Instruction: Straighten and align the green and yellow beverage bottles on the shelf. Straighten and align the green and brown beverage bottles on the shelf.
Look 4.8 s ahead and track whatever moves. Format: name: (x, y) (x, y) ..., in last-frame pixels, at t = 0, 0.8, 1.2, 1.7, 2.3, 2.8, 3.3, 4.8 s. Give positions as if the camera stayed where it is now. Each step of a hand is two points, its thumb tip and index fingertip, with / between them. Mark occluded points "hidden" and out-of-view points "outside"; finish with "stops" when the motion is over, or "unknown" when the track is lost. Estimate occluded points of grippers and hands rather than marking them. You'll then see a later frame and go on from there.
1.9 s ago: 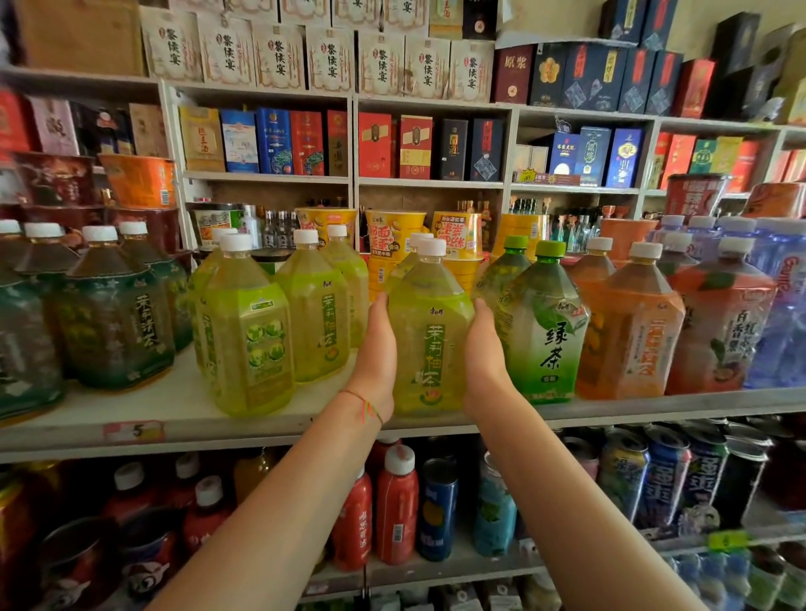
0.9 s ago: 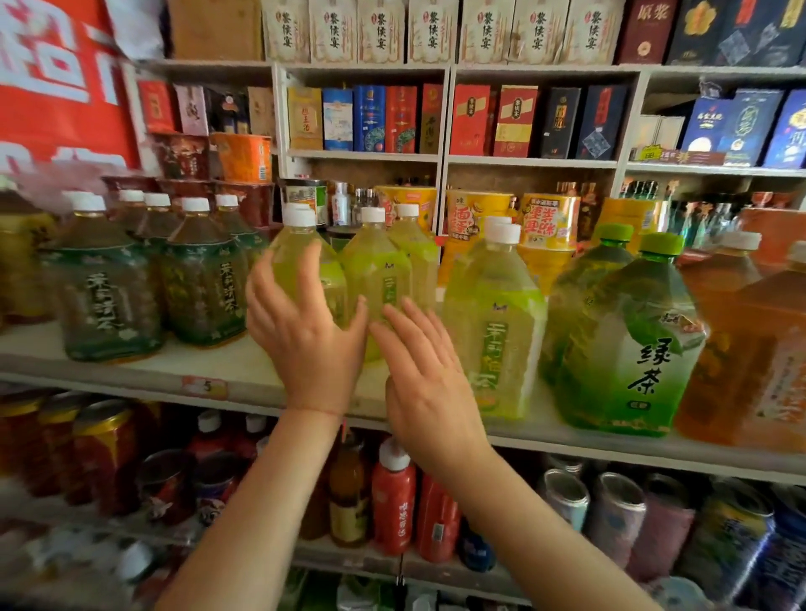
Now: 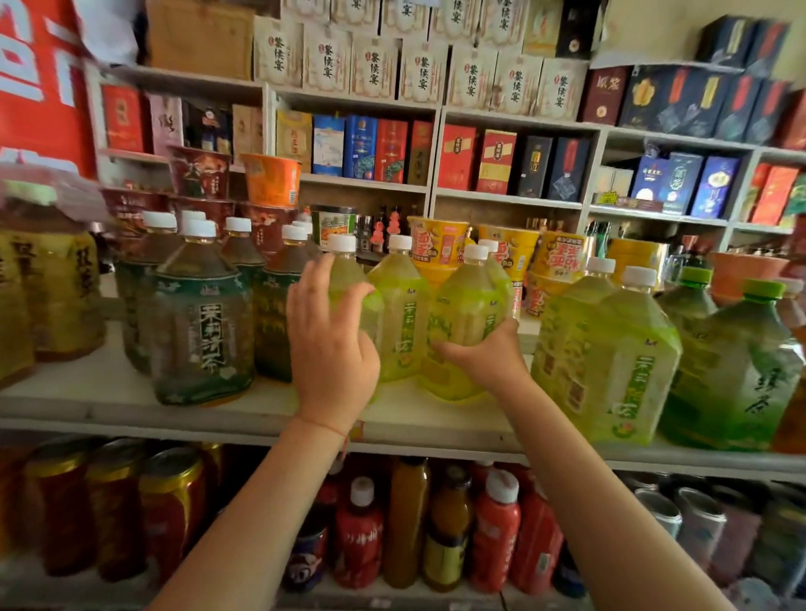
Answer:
light green tea bottle with white cap: (463, 328) (430, 335) (427, 334) (426, 335) (442, 342) (497, 354) (502, 349) (512, 353)
light green tea bottle with white cap: (496, 287) (482, 297) (479, 297) (480, 317) (490, 304) stops
light green tea bottle with white cap: (345, 317) (326, 332) stops
left hand: (345, 325)/(367, 294) (458, 295)/(438, 276) (453, 295)/(437, 277) (455, 298)/(444, 276) (470, 314)/(476, 277) (502, 315)/(512, 280) (460, 293)/(468, 307) (480, 303)/(520, 318)
right hand: (423, 342)/(489, 319) (458, 309)/(521, 273) (448, 307)/(514, 270) (453, 329)/(523, 280) (421, 375)/(460, 312) (487, 324)/(502, 315) (559, 302)/(518, 317) (543, 314)/(564, 284)

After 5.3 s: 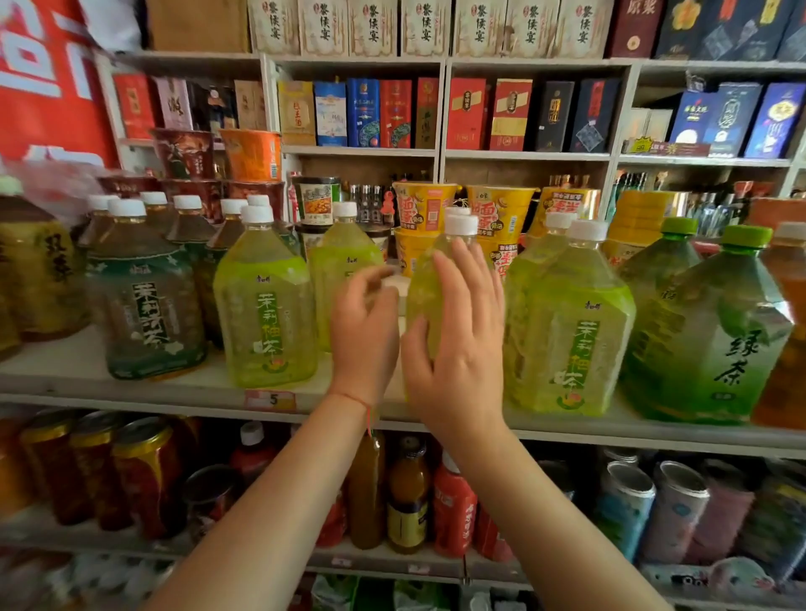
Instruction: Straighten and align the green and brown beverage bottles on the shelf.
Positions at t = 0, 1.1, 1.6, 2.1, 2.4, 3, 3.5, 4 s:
light green tea bottle with white cap: (266, 306) (271, 305) (260, 305) (281, 311) (326, 312) (344, 316) (342, 317) (363, 315)
light green tea bottle with white cap: (344, 275) (352, 288) (335, 287) (342, 281) (338, 277) (329, 268) stops
left hand: (393, 284)/(404, 275) (291, 294)/(270, 242) (272, 283)/(251, 236) (270, 289)/(272, 264) (270, 246)/(326, 270) (295, 264)/(346, 280) (297, 265)/(349, 278) (230, 271)/(233, 254)
right hand: (427, 312)/(442, 256) (327, 301)/(375, 229) (322, 285)/(357, 229) (358, 274)/(382, 270) (371, 268)/(374, 269) (390, 274)/(377, 286) (378, 276)/(389, 267) (277, 330)/(269, 288)

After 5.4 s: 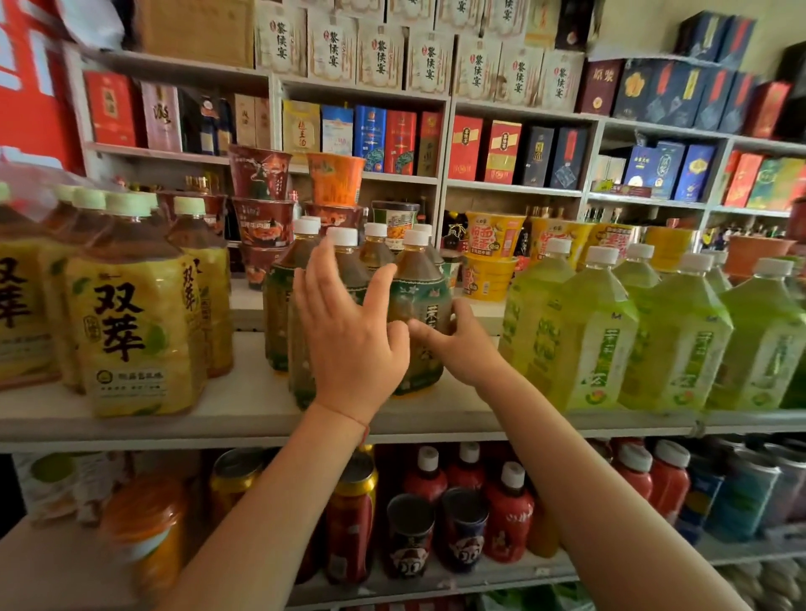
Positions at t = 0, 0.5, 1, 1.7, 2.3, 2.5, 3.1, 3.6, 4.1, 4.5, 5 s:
dark green label tea bottle: (416, 315) (420, 313) (402, 316) (398, 318) (410, 321) (412, 320) (448, 329) (462, 327) (464, 325) (471, 328) (489, 332)
dark green label tea bottle: (436, 267) (434, 273) (424, 286) (445, 301) (452, 304) (457, 304) (462, 282) stops
left hand: (390, 307)/(387, 268) (450, 295)/(430, 274) (439, 296)/(414, 269) (433, 294)/(412, 267) (454, 306)/(429, 261) (451, 312)/(430, 261) (446, 334)/(411, 287) (416, 289)/(449, 303) (423, 289)/(453, 300) (426, 291)/(456, 300) (445, 299)/(484, 307)
right hand: (404, 316)/(431, 309) (453, 300)/(444, 297) (406, 297)/(442, 270) (419, 300)/(465, 282) (473, 309)/(468, 298) (482, 315)/(479, 284) (436, 315)/(450, 311) (518, 289)/(475, 308) (513, 291)/(481, 316) (520, 295)/(483, 323) (541, 305)/(495, 330)

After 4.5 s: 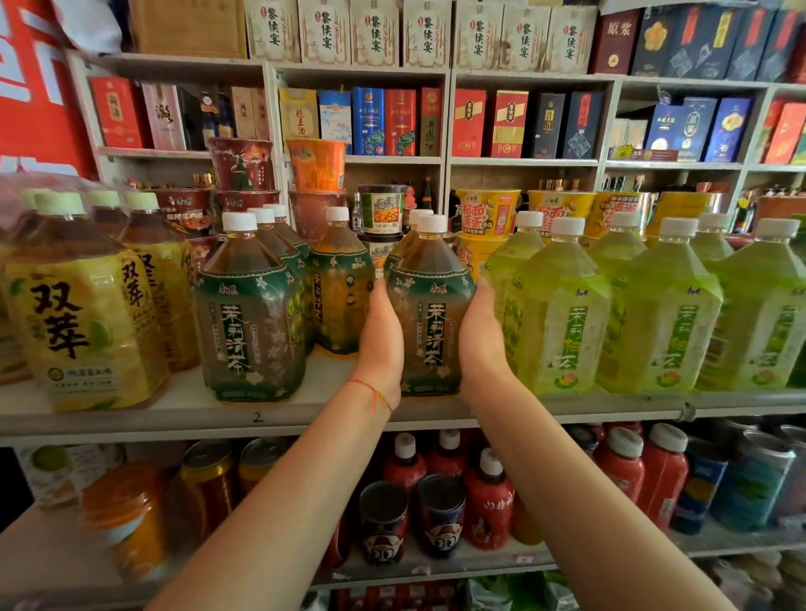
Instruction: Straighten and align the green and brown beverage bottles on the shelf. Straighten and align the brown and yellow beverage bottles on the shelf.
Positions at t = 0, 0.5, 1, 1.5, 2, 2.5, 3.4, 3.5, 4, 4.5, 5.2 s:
dark green label tea bottle: (429, 312) (446, 316) (454, 317) stops
dark green label tea bottle: (249, 316) (249, 316) (249, 316) (249, 316) (222, 313) (221, 316) (288, 319) (304, 319) (333, 317) stops
dark green label tea bottle: (340, 283) (340, 283) (340, 283) (340, 283) (342, 286) (352, 295) (358, 271) (351, 271) stops
left hand: (379, 276)/(418, 284) (397, 283)/(443, 290) (405, 281)/(452, 292) (349, 264)/(355, 249) (273, 289)/(247, 246) (271, 288)/(248, 246) (275, 309)/(254, 291) (290, 318)/(294, 324) (307, 282)/(325, 286) (292, 266)/(343, 283) (296, 276)/(344, 288)
right hand: (481, 276)/(451, 307) (499, 286)/(462, 313) (509, 293)/(465, 313) (415, 288)/(425, 240) (321, 291)/(376, 258) (324, 299)/(389, 273) (354, 305)/(363, 295) (365, 298)/(371, 291) (373, 280)/(372, 285) (372, 276)/(377, 290) (371, 273)/(346, 306)

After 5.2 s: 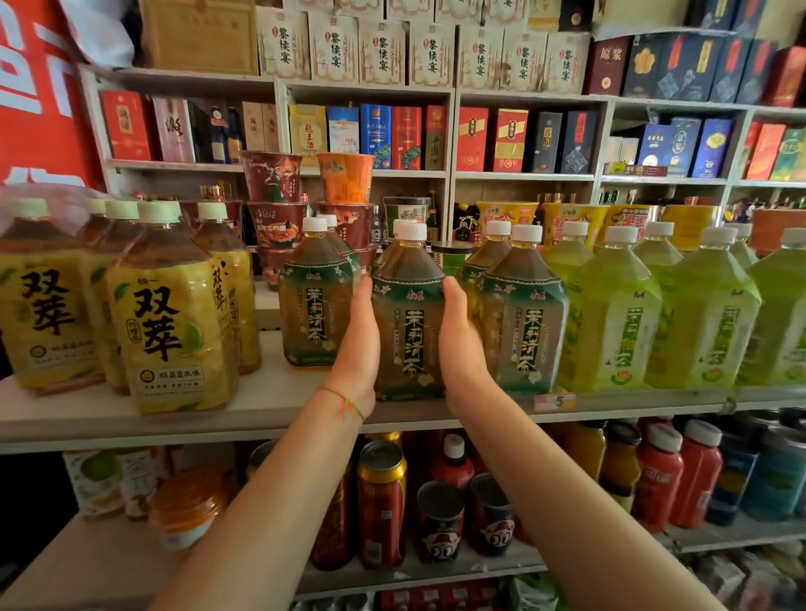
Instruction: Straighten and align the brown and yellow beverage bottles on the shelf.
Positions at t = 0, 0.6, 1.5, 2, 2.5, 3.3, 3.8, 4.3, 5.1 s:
dark green label tea bottle: (408, 317) (416, 322) (433, 320) stops
dark green label tea bottle: (316, 297) (316, 297) (316, 297) (316, 295) (292, 300) (255, 319) (255, 319) (256, 316) (239, 326)
dark green label tea bottle: (340, 252) (340, 252) (340, 252) (340, 252) (340, 252) (340, 252) (327, 267) stops
left hand: (370, 280)/(412, 292) (377, 273)/(421, 291) (309, 310)/(314, 299) (281, 292)/(257, 289) (286, 285)/(295, 250) (290, 297)/(268, 260) (285, 297)/(267, 261) (285, 296)/(266, 263) (279, 334)/(252, 282)
right hand: (443, 277)/(414, 309) (460, 265)/(439, 308) (362, 321)/(349, 272) (286, 293)/(356, 287) (304, 305)/(335, 300) (278, 348)/(276, 320) (320, 278)/(357, 258) (315, 276)/(363, 252) (328, 295)/(366, 275)

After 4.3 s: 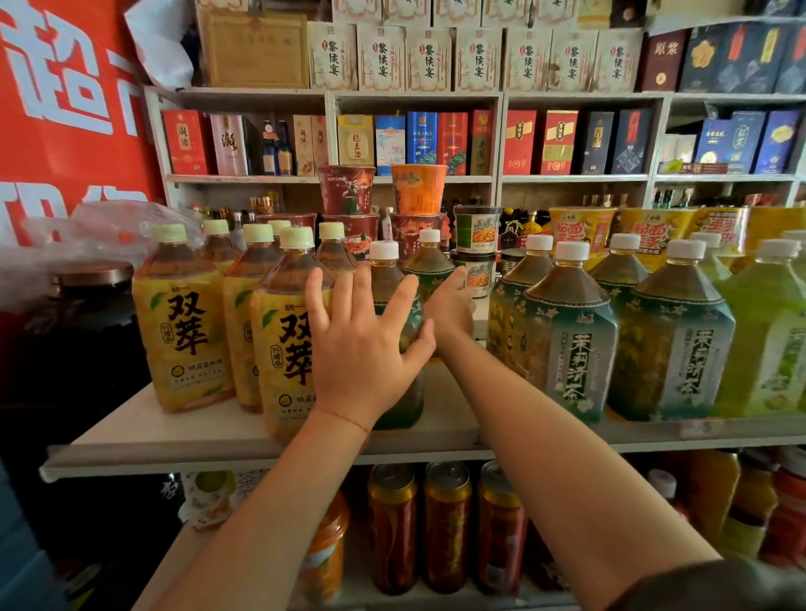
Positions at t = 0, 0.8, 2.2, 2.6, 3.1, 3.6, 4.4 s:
dark green label tea bottle: (388, 338) (404, 355) (428, 340) (441, 341) (445, 341) (438, 335) (445, 347)
dark green label tea bottle: (429, 283) (443, 286) hidden (411, 287) stops
left hand: (421, 318)/(396, 283) (443, 361)/(425, 309) (436, 352)/(391, 305) (388, 305)/(418, 316) (396, 298)/(441, 312) (390, 300)/(432, 308) (398, 323)/(430, 323)
right hand: (422, 293)/(467, 268) (450, 314)/(481, 292) (411, 354)/(465, 290) (462, 357)/(485, 317) (474, 321)/(453, 323) (483, 293)/(470, 327) (477, 317)/(482, 302)

